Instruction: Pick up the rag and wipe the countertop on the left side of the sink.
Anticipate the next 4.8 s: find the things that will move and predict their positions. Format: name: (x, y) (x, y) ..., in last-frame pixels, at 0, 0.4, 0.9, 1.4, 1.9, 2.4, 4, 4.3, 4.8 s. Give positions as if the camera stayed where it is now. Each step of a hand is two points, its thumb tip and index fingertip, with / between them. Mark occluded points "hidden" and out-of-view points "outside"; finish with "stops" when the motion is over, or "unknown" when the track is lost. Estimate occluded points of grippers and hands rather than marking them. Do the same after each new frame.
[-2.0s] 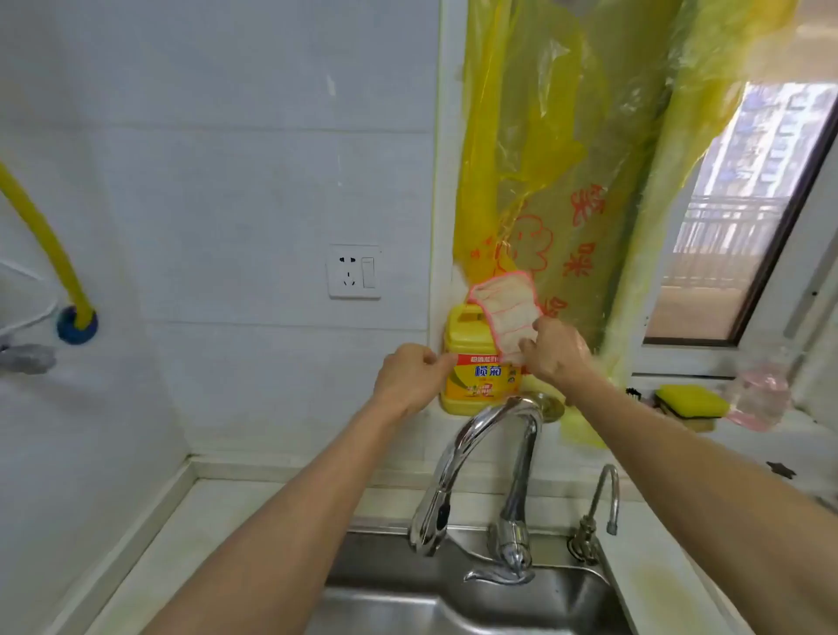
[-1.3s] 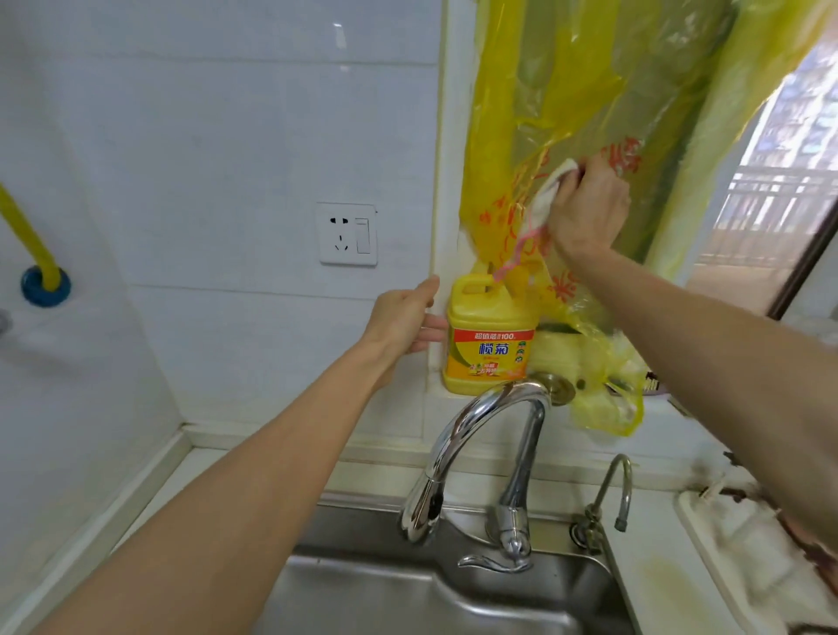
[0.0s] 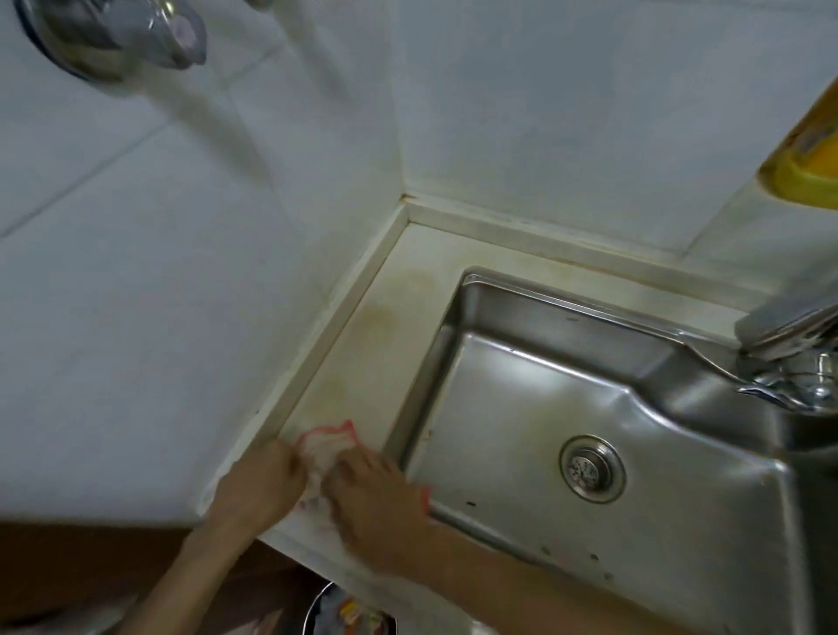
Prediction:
white rag with pink trim: (335, 469) (343, 387) (410, 274) (394, 273) (481, 262) (647, 295) (640, 285) (580, 357) (494, 459)
left hand: (302, 464)/(293, 482) (305, 424)/(310, 393) (326, 387)/(329, 358) (366, 373)/(365, 351) (421, 326)/(413, 307) (442, 322)/(427, 318) (584, 290)/(570, 276) (609, 328)/(591, 337) (469, 417)/(471, 416)
right hand: (341, 511)/(334, 489) (310, 434)/(310, 398) (388, 292)/(404, 267) (374, 291)/(381, 268) (490, 281)/(490, 257) (633, 301)/(650, 305) (641, 297)/(645, 294) (610, 340)/(598, 337) (566, 444)/(561, 451)

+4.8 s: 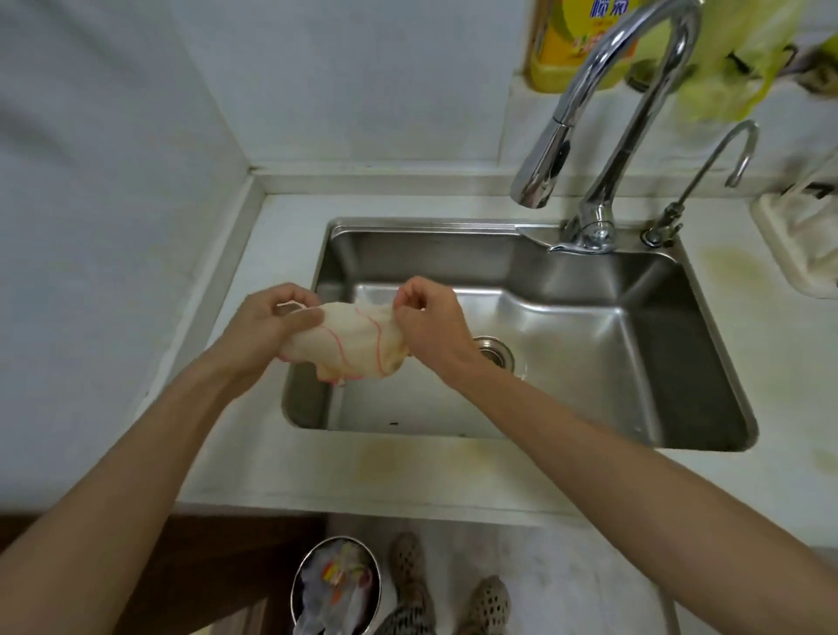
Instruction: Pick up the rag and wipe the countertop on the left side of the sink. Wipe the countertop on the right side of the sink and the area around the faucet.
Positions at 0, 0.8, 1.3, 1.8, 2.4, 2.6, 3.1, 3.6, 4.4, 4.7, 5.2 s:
white rag with pink trim: (350, 342) (405, 471) (507, 484) (670, 468) (831, 471) (788, 432) (811, 411) (711, 312) (697, 274) (734, 226) (694, 278)
left hand: (322, 316)/(321, 313) (354, 467)/(360, 465) (452, 434)/(458, 422) (565, 438)/(558, 410) (715, 460)/(690, 422) (719, 457)/(699, 416) (715, 391)/(694, 361) (690, 334)/(688, 312) (699, 291)/(712, 277) (681, 289)/(669, 276) (676, 266)/(660, 263)
right hand: (406, 313)/(396, 315) (394, 473)/(402, 427) (454, 471)/(462, 424) (646, 459)/(638, 429) (803, 453)/(837, 438) (764, 424)/(791, 405) (808, 400)/outside (718, 313)/(706, 300) (698, 292)/(686, 265) (737, 235)/(732, 219) (708, 291)/(691, 270)

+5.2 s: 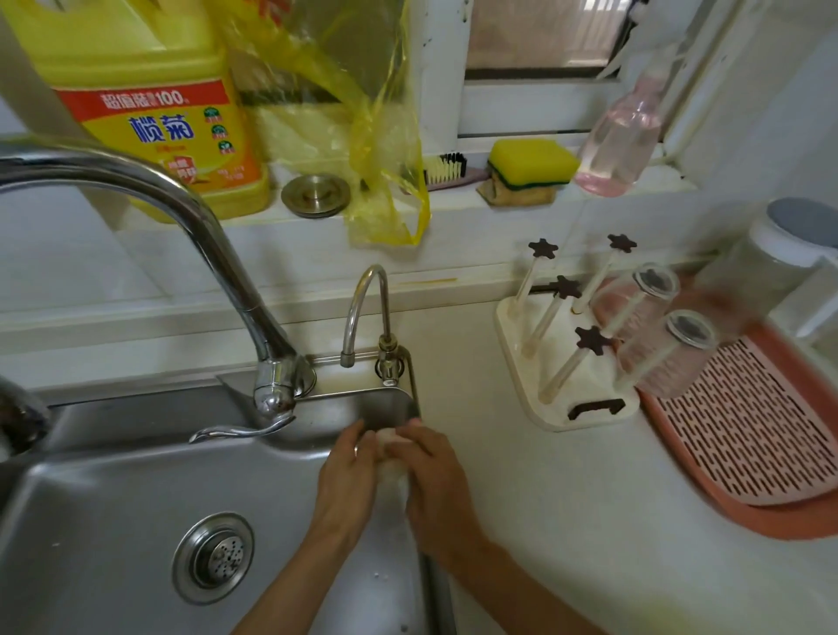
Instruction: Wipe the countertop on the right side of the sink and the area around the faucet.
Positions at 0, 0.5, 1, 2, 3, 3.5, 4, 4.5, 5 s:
white rag with pink trim: (390, 448) (417, 364) (424, 285) (444, 302) (334, 322) (412, 330) (419, 399) (231, 476) (255, 318)
left hand: (369, 433)/(367, 420) (402, 402)/(397, 391) (409, 380)/(423, 369) (403, 381)/(400, 363) (343, 331)/(341, 314) (365, 289)/(392, 301) (365, 363)/(385, 372) (235, 463)/(244, 466) (263, 325)/(267, 307)
right hand: (406, 465)/(387, 436) (426, 385)/(407, 362) (435, 305)/(430, 284) (454, 321)/(454, 294) (353, 319)/(337, 316) (411, 323)/(402, 313) (413, 416)/(408, 393) (237, 478)/(232, 448) (241, 468)/(233, 442)

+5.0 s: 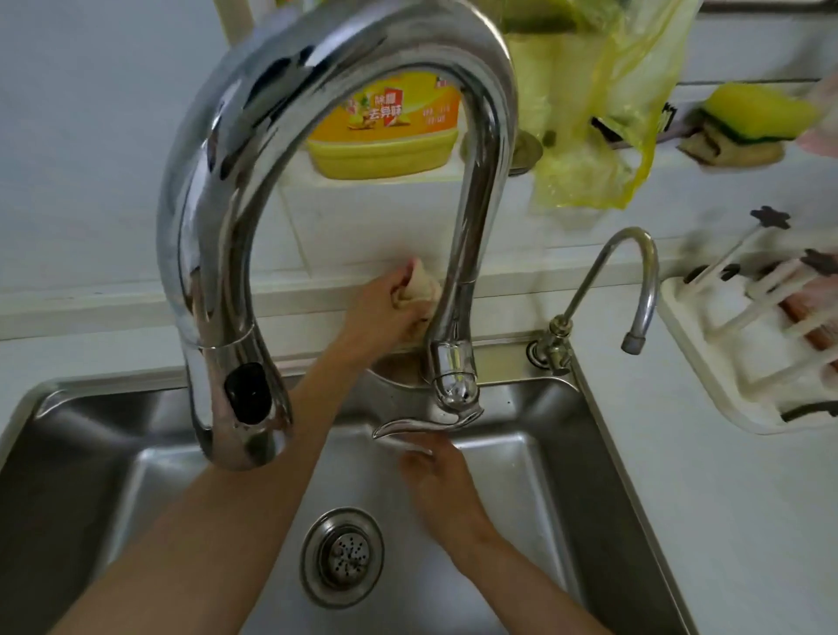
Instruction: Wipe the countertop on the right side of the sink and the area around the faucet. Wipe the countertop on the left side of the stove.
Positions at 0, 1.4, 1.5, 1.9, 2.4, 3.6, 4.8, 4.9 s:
white rag with pink trim: (416, 296) (483, 357) (481, 357) (535, 417) (809, 535) outside outside outside
left hand: (428, 305)/(428, 284) (461, 412)/(475, 404) (454, 415)/(468, 406) (521, 430)/(527, 428) (741, 485)/(757, 492) outside outside outside
right hand: (404, 467)/(390, 436) (478, 378)/(500, 339) (477, 377)/(489, 343) (558, 432)/(541, 422) outside/(822, 527) outside outside outside

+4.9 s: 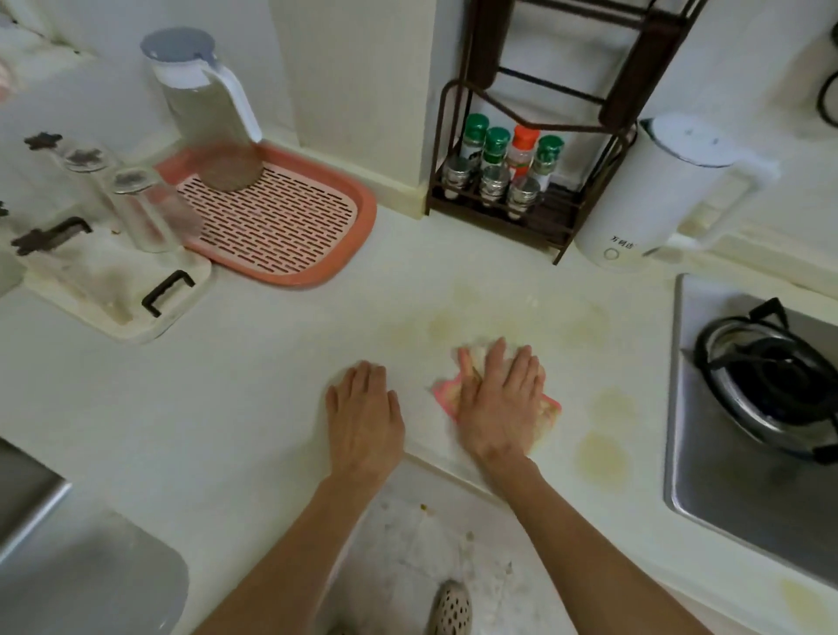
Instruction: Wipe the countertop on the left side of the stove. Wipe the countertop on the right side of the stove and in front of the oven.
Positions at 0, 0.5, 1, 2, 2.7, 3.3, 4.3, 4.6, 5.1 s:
white rag with pink trim: (495, 393) (526, 340) (400, 351) (430, 285) (603, 322) (610, 407) (658, 464) (716, 465) (719, 501)
left hand: (388, 397)/(380, 374) (383, 349)/(373, 335) (344, 324)/(339, 318) (379, 291)/(374, 280) (519, 337)/(508, 307) (519, 358)/(512, 332) (614, 434)/(589, 402) (686, 458)/(653, 423) (669, 465)/(660, 438)
right hand: (472, 375)/(503, 345) (512, 324)/(539, 310) (360, 377)/(359, 327) (406, 282)/(409, 260) (582, 315)/(598, 298) (589, 401)/(605, 383) (650, 480)/(654, 452) (705, 476)/(720, 447) (706, 519)/(721, 474)

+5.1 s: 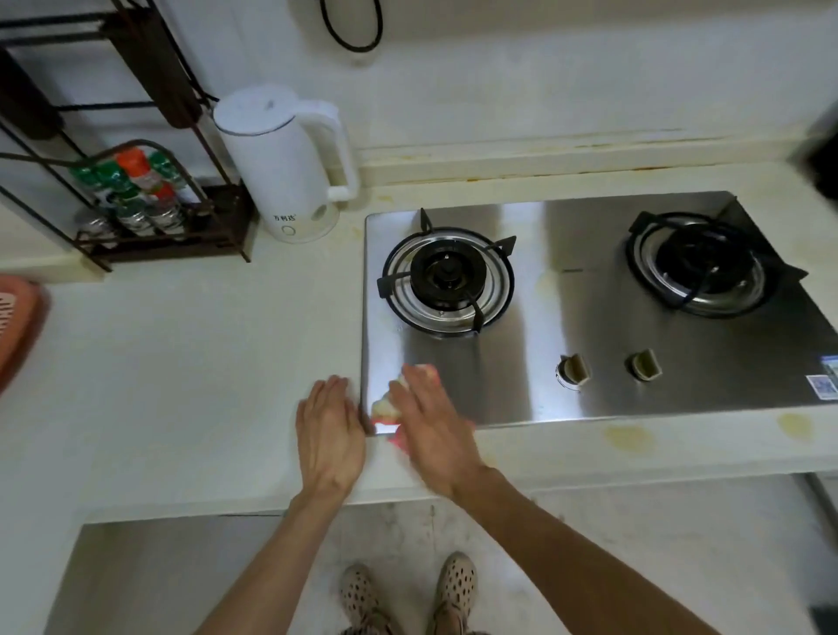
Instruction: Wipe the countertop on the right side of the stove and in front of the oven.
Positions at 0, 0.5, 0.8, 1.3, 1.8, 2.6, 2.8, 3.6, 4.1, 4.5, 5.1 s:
white rag with pink trim: (401, 410) (442, 450) (595, 439) (698, 429) (830, 424) (777, 370) outside outside outside outside outside
left hand: (341, 406)/(342, 383) (382, 420)/(373, 396) (422, 423)/(397, 391) (552, 432)/(521, 397) (689, 449)/(667, 418) (741, 404)/(730, 384) (792, 393)/(778, 367) outside outside outside outside
right hand: (395, 430)/(395, 387) (448, 469)/(443, 444) (604, 450)/(597, 432) (688, 445)/(686, 422) outside/(818, 422) (765, 382)/(765, 342) outside outside outside outside outside

